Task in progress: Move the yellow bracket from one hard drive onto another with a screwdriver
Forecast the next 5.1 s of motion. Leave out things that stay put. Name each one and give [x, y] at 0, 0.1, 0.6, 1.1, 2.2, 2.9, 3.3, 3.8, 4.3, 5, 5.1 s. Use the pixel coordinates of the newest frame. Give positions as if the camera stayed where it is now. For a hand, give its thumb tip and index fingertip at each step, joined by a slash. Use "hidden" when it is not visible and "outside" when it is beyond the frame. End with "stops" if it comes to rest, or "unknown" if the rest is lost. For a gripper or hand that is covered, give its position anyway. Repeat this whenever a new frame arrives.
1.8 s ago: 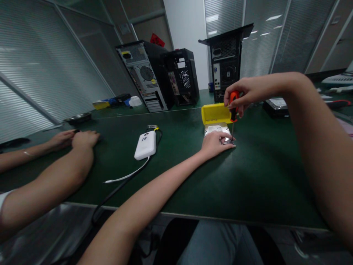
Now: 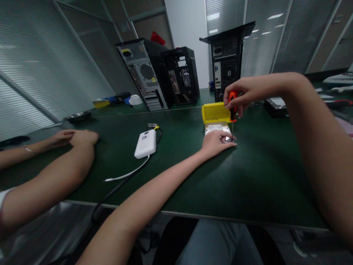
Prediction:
right hand: [226, 108]/[224, 109] [226, 108]/[224, 109] [226, 109]/[226, 110] [226, 108]/[226, 108] [226, 111]/[227, 112] [224, 110]/[223, 111] [223, 96]/[225, 109] [224, 100]/[224, 108] [222, 99]/[225, 108] stops

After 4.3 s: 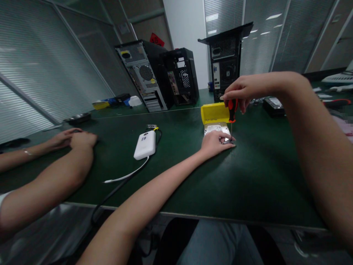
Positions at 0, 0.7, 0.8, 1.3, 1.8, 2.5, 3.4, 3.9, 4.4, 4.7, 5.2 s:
right hand: [220, 99]/[223, 109] [221, 98]/[228, 106] [219, 98]/[228, 106] [226, 99]/[229, 108] [224, 99]/[231, 106] [219, 102]/[223, 108] [222, 103]/[226, 107] [221, 100]/[224, 106] [220, 103]/[224, 107] [222, 104]/[225, 108] [223, 102]/[227, 106]

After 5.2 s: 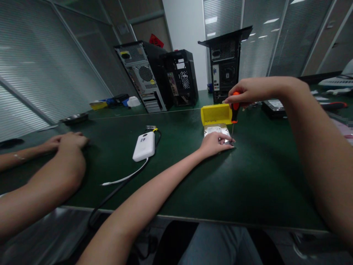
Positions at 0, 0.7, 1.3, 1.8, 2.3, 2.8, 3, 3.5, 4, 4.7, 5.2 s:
right hand: [224, 104]/[227, 108] [226, 104]/[229, 108] [225, 104]/[229, 109] [220, 97]/[226, 108] [220, 100]/[225, 109] [218, 100]/[228, 110] [218, 102]/[229, 110] stops

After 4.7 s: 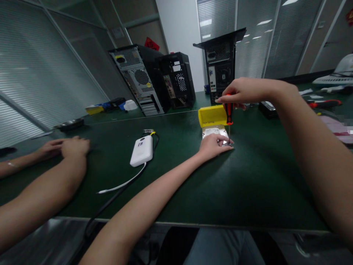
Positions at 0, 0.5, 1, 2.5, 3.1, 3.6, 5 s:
right hand: [216, 103]/[228, 110] [217, 103]/[228, 110] [216, 103]/[229, 109] [216, 103]/[227, 109] [218, 106]/[225, 111] [221, 114]/[226, 115] [220, 109]/[226, 113]

